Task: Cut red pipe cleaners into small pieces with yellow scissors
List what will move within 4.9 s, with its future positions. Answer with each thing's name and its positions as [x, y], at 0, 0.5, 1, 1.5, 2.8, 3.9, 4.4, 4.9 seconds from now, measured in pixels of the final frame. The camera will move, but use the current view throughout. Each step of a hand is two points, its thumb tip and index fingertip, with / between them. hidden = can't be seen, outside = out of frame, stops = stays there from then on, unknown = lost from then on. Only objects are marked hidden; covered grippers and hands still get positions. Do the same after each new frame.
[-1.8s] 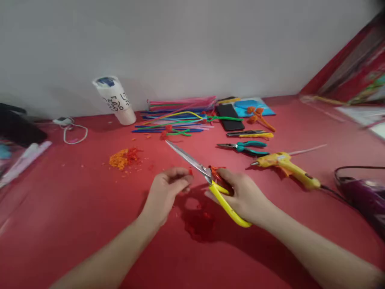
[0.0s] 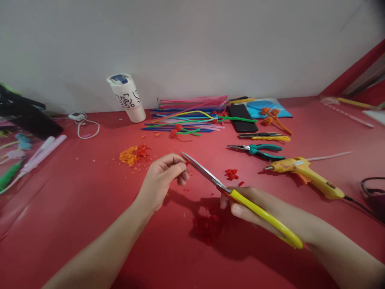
yellow-handled scissors: [227, 192] [227, 192] [225, 192] [225, 192] [227, 179] [220, 191] stops
small red pipe cleaner piece: [188, 163] [187, 163] [185, 160] [185, 160] [217, 193] [183, 159] stops
left hand: [184, 166]/[186, 170] [183, 166]/[185, 170] [182, 167]/[186, 170] [182, 167]/[185, 171] [222, 199]/[219, 197] [184, 165]/[184, 164] stops
right hand: [232, 209]/[233, 211] [227, 209]/[227, 212] [222, 205]/[232, 216] [223, 206]/[231, 216] [221, 195]/[225, 195] [220, 199]/[230, 190] [219, 200]/[229, 192] [219, 199]/[230, 196]

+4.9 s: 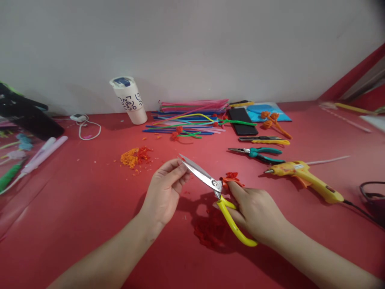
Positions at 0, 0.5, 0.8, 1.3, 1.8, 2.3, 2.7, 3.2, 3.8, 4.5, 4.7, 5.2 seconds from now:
yellow-handled scissors: [218, 194] [218, 194] [221, 190] [236, 177] [227, 185] [221, 193] [220, 193] [220, 193] [226, 184] [234, 182] [232, 182] [219, 192]
small red pipe cleaner piece: [183, 160] [183, 160] [188, 163] [221, 196] [195, 168] [184, 162] [184, 161] [183, 161] [198, 170] [219, 194] [216, 188] [184, 162]
left hand: [187, 167]/[185, 165] [185, 167]/[185, 165] [191, 170]/[191, 169] [221, 198]/[223, 200] [199, 177]/[198, 175] [186, 168]/[187, 167] [186, 168]/[186, 167] [186, 168]/[186, 167] [198, 175]/[199, 175] [221, 200]/[221, 201] [216, 193]/[216, 195] [185, 168]/[185, 166]
right hand: [220, 202]/[231, 199] [220, 203]/[232, 202] [217, 197]/[231, 201] [225, 195]/[227, 195] [222, 196]/[233, 194] [220, 201]/[230, 194] [220, 200]/[232, 195] [220, 200]/[231, 195] [220, 193]/[228, 195] [222, 194]/[229, 199] [222, 193]/[229, 195] [220, 199]/[229, 192]

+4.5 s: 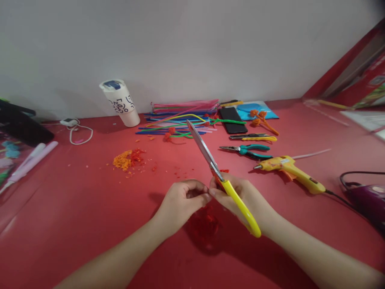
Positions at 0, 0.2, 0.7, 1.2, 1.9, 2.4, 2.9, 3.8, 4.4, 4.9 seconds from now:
yellow-handled scissors: [223, 179] [221, 179] [211, 190] [210, 189] [211, 189] [219, 177] [222, 173] [218, 181] [213, 191] [213, 191]
small red pipe cleaner piece: [209, 191] [206, 186] [174, 162] [173, 160] [172, 159] [198, 177] [206, 186] [200, 181] [174, 162] [173, 161]
left hand: [211, 196]/[212, 198] [206, 190]/[206, 192] [175, 167]/[175, 166] [175, 167]/[175, 166] [174, 166]/[175, 164] [199, 182]/[199, 182] [205, 190]/[205, 193] [200, 186]/[200, 186] [177, 169]/[176, 165] [177, 167]/[177, 165]
right hand: [212, 191]/[218, 195] [212, 190]/[219, 191] [211, 196]/[221, 189] [210, 197]/[222, 192] [211, 196]/[223, 193] [210, 185]/[217, 192] [214, 183]/[219, 186] [212, 193]/[221, 192] [213, 198]/[224, 192] [214, 197]/[225, 194]

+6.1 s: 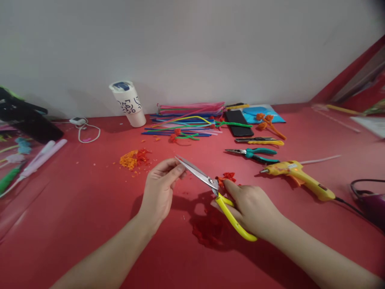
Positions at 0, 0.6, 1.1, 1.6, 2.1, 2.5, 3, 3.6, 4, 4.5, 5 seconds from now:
yellow-handled scissors: [217, 193] [217, 188] [229, 182] [234, 179] [234, 167] [231, 167] [230, 169] [228, 178] [225, 186] [218, 188] [214, 193]
small red pipe cleaner piece: [180, 161] [182, 162] [214, 195] [217, 194] hidden hidden hidden hidden hidden hidden hidden
small red pipe cleaner piece: hidden hidden hidden hidden hidden hidden hidden [212, 204] [215, 194] [190, 168] [181, 163]
left hand: [183, 167]/[182, 163] [183, 168]/[182, 166] [210, 198]/[215, 201] [214, 197]/[216, 201] [187, 177]/[187, 180] [213, 198]/[208, 174] [203, 191]/[201, 187] [209, 198]/[210, 202] [213, 198]/[214, 199] [190, 173]/[188, 171] [181, 167]/[180, 166]
right hand: [214, 201]/[227, 197] [215, 196]/[227, 195] [219, 192]/[223, 195] [220, 193]/[222, 195] [240, 173]/[244, 178] [238, 176]/[241, 176] [233, 177]/[239, 178] [224, 192]/[228, 193] [219, 197]/[222, 199] [218, 197]/[228, 192] [215, 200]/[224, 195]

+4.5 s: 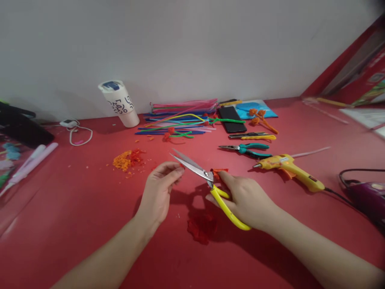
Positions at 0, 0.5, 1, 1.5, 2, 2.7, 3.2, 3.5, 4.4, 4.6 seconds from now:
yellow-handled scissors: [212, 185] [208, 190] [208, 190] [209, 190] [226, 176] [218, 180] [211, 189] [210, 190] stops
small red pipe cleaner piece: [182, 166] [173, 162] [172, 161] [171, 160] [202, 181] [204, 186] [176, 163] [173, 160] stops
left hand: [182, 171]/[180, 169] [173, 166]/[172, 165] [173, 166]/[172, 165] [173, 166]/[172, 164] [200, 185]/[203, 185] [204, 189]/[203, 189] [178, 169]/[177, 165] [174, 167]/[174, 164] stops
right hand: [211, 194]/[221, 188] [208, 197]/[218, 191] [208, 198]/[220, 194] [209, 196]/[223, 196] [213, 186]/[214, 189] [211, 191]/[219, 193] [210, 195]/[220, 191] [209, 198]/[218, 191] [208, 198]/[219, 193] [208, 198]/[220, 195]

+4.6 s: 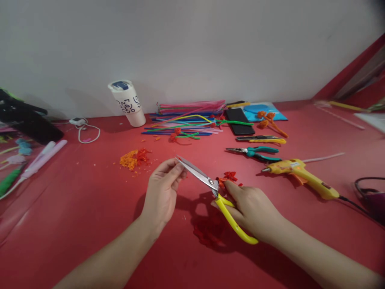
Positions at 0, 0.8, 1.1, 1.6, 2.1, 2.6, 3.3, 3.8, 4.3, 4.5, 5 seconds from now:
yellow-handled scissors: [216, 193] [229, 178] [229, 181] [220, 188] [219, 193] [219, 193] [221, 188] [238, 174] [229, 183] [231, 184] [220, 190]
small red pipe cleaner piece: [180, 160] [208, 180] [219, 195] [198, 173] [183, 162] [181, 161] [184, 163] [218, 194] [218, 197] [218, 196] [187, 163]
left hand: [181, 166]/[181, 164] [207, 184]/[208, 185] [219, 201]/[218, 199] [199, 179]/[197, 178] [185, 168]/[185, 168] [184, 168]/[184, 168] [186, 169]/[186, 168] [217, 196]/[220, 199] [218, 201]/[219, 203] [216, 199]/[217, 202] [188, 170]/[188, 168]
right hand: [216, 201]/[227, 199] [218, 189]/[221, 191] [222, 195]/[227, 197] [220, 197]/[230, 194] [219, 199]/[227, 193] [219, 200]/[229, 196] [219, 197]/[232, 197] [221, 190]/[221, 192] [224, 199]/[228, 200] [223, 195]/[228, 198] [218, 200]/[229, 194]

